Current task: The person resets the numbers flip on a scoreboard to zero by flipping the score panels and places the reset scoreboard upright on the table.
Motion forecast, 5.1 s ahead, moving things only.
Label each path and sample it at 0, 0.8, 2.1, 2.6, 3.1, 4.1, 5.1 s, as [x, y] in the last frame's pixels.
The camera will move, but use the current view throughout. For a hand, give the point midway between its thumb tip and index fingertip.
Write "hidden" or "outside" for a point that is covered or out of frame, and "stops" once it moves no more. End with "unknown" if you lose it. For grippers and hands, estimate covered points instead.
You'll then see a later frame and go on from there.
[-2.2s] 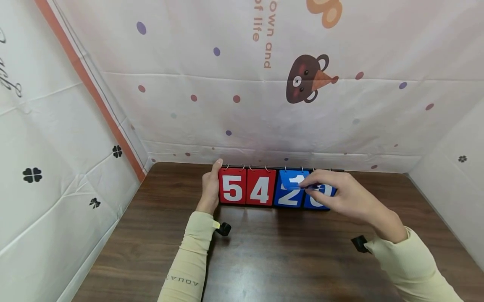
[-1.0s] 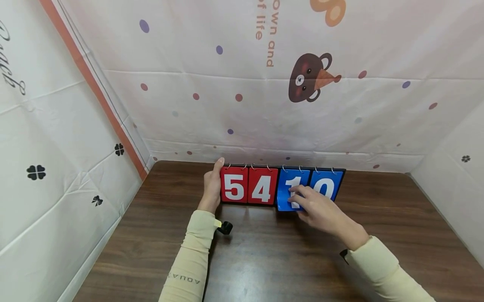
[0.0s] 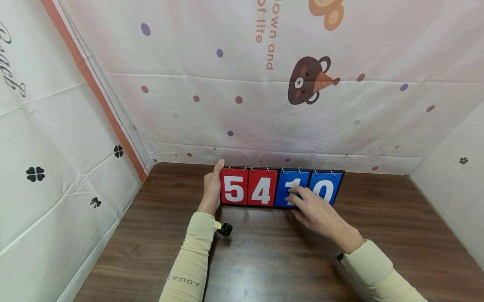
blue number 0 flip card: hidden hidden hidden hidden hidden [286, 160] [287, 149]
right hand: [292, 209] [288, 178] [285, 161] [282, 164] unknown

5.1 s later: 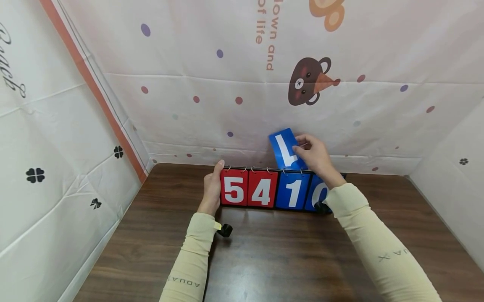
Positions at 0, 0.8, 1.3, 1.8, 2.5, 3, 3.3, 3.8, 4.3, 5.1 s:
blue number 0 flip card: [287, 149] [301, 148] [303, 161] [293, 179] [293, 189] stops
right hand: [297, 144] [304, 138] [302, 160] [294, 194] [290, 207] [287, 212] [285, 211] [284, 212] [274, 197] [263, 158]

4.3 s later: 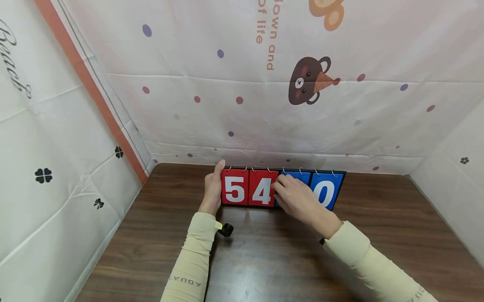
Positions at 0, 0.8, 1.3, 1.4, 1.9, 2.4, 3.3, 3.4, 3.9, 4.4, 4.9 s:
red number 3 flip card: hidden hidden hidden hidden hidden hidden [259, 161] [260, 159] [261, 156] [263, 148] [264, 142]
right hand: [275, 195] [264, 157] [265, 160] [265, 162] [264, 166] [263, 165] [269, 159] [269, 158] [271, 155] [273, 145] [275, 135]

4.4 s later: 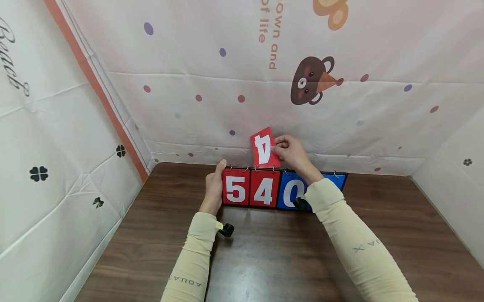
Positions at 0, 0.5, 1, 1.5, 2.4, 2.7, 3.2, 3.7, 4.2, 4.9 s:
red number 3 flip card: [265, 148] [265, 142] [263, 152] [262, 172] [263, 190] stops
right hand: [275, 145] [276, 135] [266, 142] [266, 172] [264, 212] [265, 211] [266, 211] [266, 212] [257, 193] [262, 156]

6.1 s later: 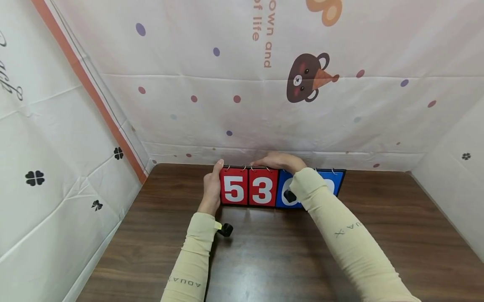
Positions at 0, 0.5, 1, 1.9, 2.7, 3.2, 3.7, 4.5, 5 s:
red number 2 flip card: hidden hidden [260, 160] [260, 154] [263, 141] [262, 145] [264, 152] [262, 185] [263, 190]
right hand: [258, 162] [264, 165] [269, 159] [269, 154] [274, 135] [270, 137] [273, 147] [268, 202] [267, 211]

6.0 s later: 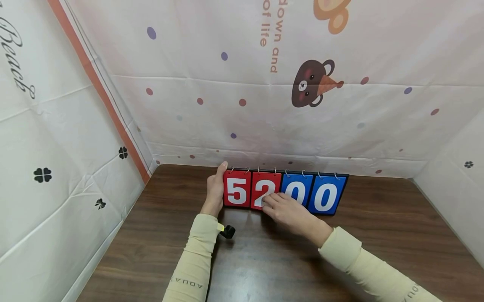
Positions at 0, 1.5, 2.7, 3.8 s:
right hand: [269, 216] [266, 157] unknown

